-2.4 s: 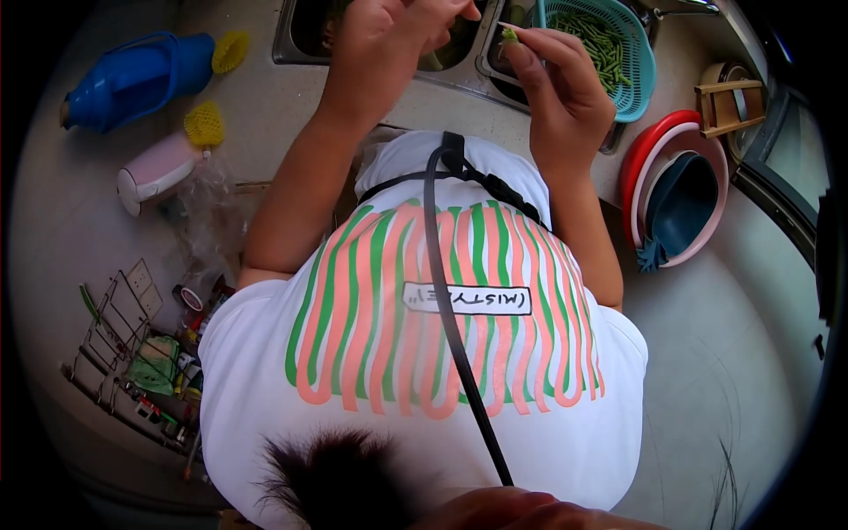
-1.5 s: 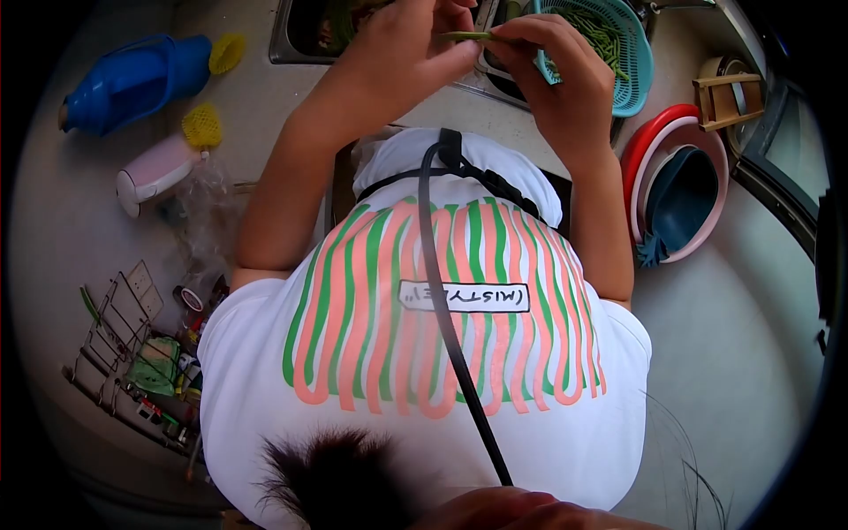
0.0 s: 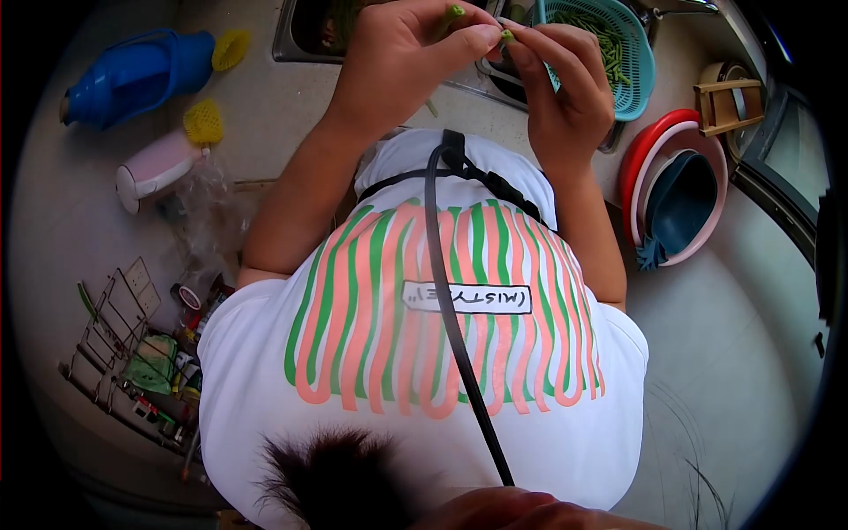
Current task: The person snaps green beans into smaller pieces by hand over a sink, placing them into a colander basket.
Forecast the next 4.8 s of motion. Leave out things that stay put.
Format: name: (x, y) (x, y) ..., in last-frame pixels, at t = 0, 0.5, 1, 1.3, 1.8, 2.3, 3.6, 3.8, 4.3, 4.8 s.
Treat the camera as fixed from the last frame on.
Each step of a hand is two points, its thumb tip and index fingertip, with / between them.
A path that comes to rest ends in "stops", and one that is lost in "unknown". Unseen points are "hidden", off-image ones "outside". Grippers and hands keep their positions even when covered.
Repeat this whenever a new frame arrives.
long green bean: (456, 13) (458, 17) (461, 12) (449, 22) (447, 16) (445, 13) (422, 8) (451, 21) (448, 18) (450, 3)
left hand: (489, 32)/(491, 37) (490, 35)/(497, 40) (491, 29)/(494, 38) (464, 40)/outside (436, 18)/(435, 7) outside (438, 23)/(444, 6) (452, 36)/outside (438, 18)/(440, 6) outside
right hand: (506, 49)/(512, 31) (518, 60)/(518, 36) (626, 54)/(642, 32) (503, 40)/(507, 12) (467, 23)/(469, 10) (453, 30)/(457, 18) (599, 38)/(630, 17) (511, 27)/outside (469, 20)/(468, 12) (463, 14)/(467, 3)

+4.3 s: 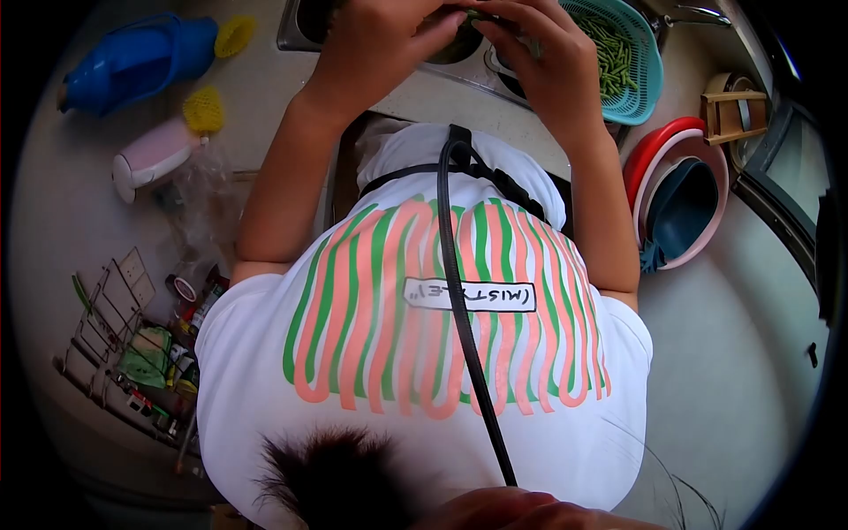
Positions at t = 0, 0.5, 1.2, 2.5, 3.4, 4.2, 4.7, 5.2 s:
long green bean: (470, 15) outside (479, 8) (490, 8) (479, 10) hidden hidden hidden
left hand: (461, 13)/(464, 1) outside (474, 10)/(474, 15) (466, 20)/outside (464, 11)/(478, 21) (378, 41)/(370, 12) (451, 26)/(447, 17) outside
right hand: (492, 18)/(491, 9) (487, 11)/(493, 1) (500, 24)/outside (523, 24)/(527, 10) (484, 28)/(493, 11) (620, 82)/(623, 81) (491, 32)/(490, 9) (505, 10)/(505, 1)

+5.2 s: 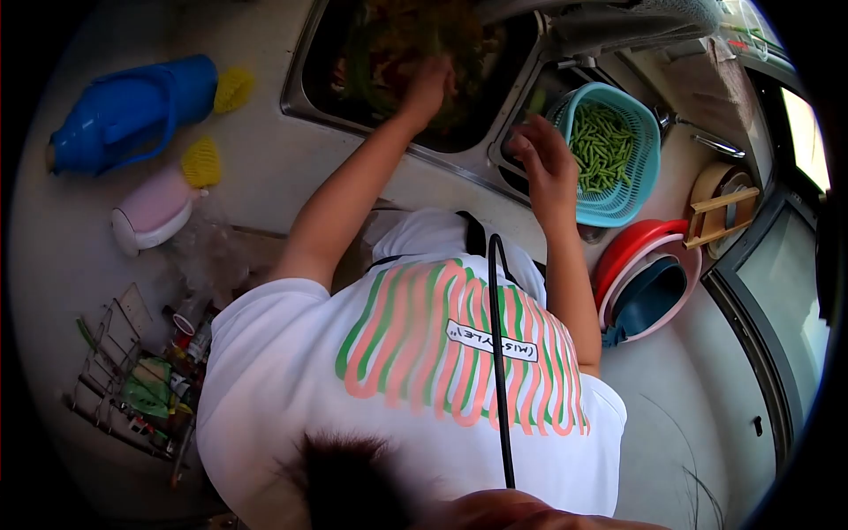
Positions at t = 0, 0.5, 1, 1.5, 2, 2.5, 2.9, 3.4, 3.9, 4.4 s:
long green bean: hidden (452, 137) (472, 215) (458, 276) (434, 227) (441, 229) (394, 249) (438, 249) (455, 242) (467, 225)
left hand: (450, 61)/(456, 68) (392, 156)/(399, 137) (451, 230)/(467, 206) (443, 278)/(443, 259) (428, 240)/(434, 210) (430, 232)/(433, 212) (364, 200)/(401, 186) (462, 285)/(469, 270) (480, 267)/(480, 252) (493, 257)/(503, 229)
right hand: (524, 137)/(524, 119) (487, 140)/(468, 125) (507, 235)/(489, 203) (498, 184)/(499, 157) (469, 231)/(462, 215) (464, 233)/(462, 223) (449, 252)/(454, 237) (492, 269)/(492, 269) (495, 265)/(503, 259) (624, 270)/(627, 238)

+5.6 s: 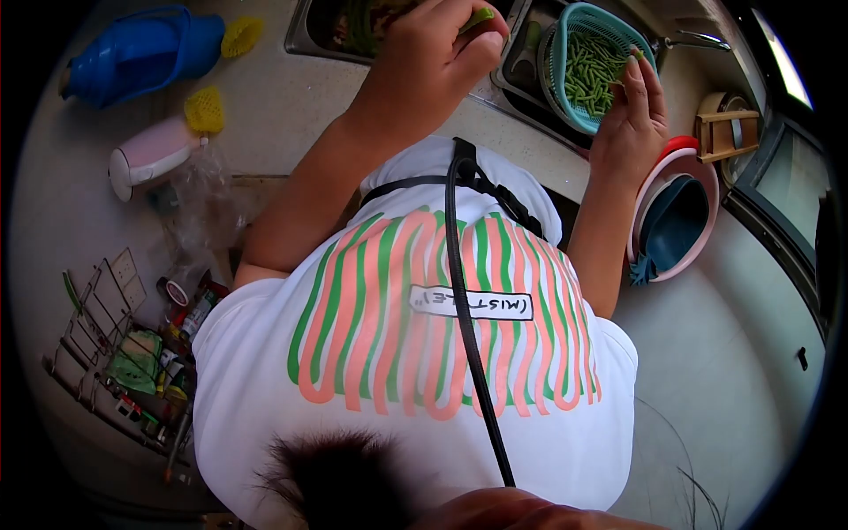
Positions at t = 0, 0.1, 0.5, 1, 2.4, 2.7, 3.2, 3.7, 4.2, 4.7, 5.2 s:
long green bean: (477, 19) (474, 11) (487, 41) (494, 58) (465, 58) (471, 45) (492, 52) (498, 62) (468, 32) (417, 68) (419, 23)
left hand: (488, 39)/(495, 31) (470, 40)/(488, 8) (503, 68)/(508, 14) (480, 58)/(481, 46) (479, 41)/(494, 39) (471, 58)/outside (476, 55)/(488, 50) (486, 69)/(489, 55) (460, 19)/(459, 12) (395, 9)/outside (395, 26)/(408, 20)
right hand: (631, 73)/(635, 55) (636, 75)/(650, 63) (510, 49)/(503, 24) (512, 65)/(503, 49) (636, 64)/(646, 41) (579, 70)/(586, 41) (523, 62)/(519, 40) (518, 66)/(514, 47) (485, 45)/(484, 28) (470, 52)/(469, 34) (440, 40)/(435, 17)

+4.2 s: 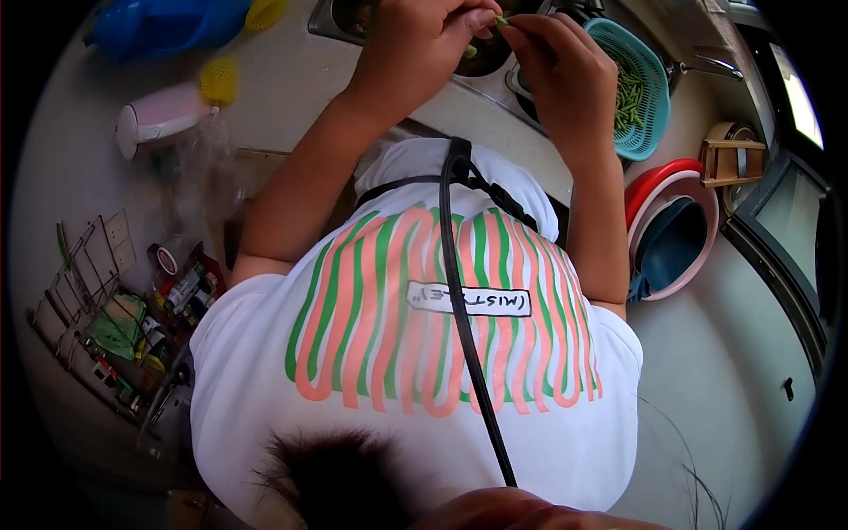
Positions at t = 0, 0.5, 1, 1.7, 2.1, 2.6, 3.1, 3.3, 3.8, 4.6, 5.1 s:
long green bean: (493, 24) (441, 50) (450, 7) (411, 39) (469, 13) (503, 27) (511, 4) outside outside outside outside
left hand: (488, 11)/(487, 5) outside (427, 6)/(439, 4) (406, 12)/(432, 11) (489, 19)/outside (489, 21)/(502, 1) outside outside outside outside outside
right hand: (508, 38)/(508, 23) (494, 41)/(495, 24) (467, 25)/(466, 3) (574, 32)/(553, 6) (555, 66)/(573, 32) (516, 40)/(512, 19) (518, 21)/(515, 5) outside (475, 5)/outside outside outside

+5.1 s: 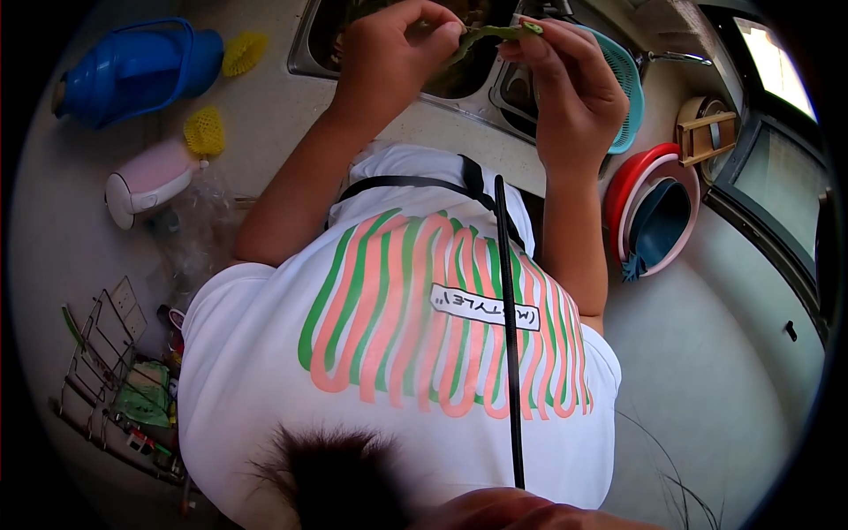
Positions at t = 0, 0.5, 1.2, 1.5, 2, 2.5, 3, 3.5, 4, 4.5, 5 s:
long green bean: (490, 32) (499, 39) (459, 42) (452, 58) (470, 34) (470, 31) (466, 70) hidden hidden hidden hidden
green bean: hidden hidden hidden hidden hidden hidden hidden hidden (510, 71) (501, 70) (486, 66)
left hand: (454, 32)/(448, 26) (491, 48)/(501, 28) outside outside/(469, 5) (469, 34)/(471, 34) (482, 34)/(485, 36) (460, 26)/(471, 34) (628, 52)/(625, 49) (519, 23)/(531, 26) (481, 73)/(488, 60) (481, 62)/(476, 54)
right hand: (528, 48)/(530, 27) (542, 45)/(534, 20) (514, 52)/(512, 37) (513, 57)/(508, 39) (505, 52)/(501, 31) (508, 50)/(505, 38) (631, 73)/(637, 59) (463, 86)/(455, 79) (494, 80)/(481, 65) (513, 85)/(516, 71) (493, 80)/(498, 75)

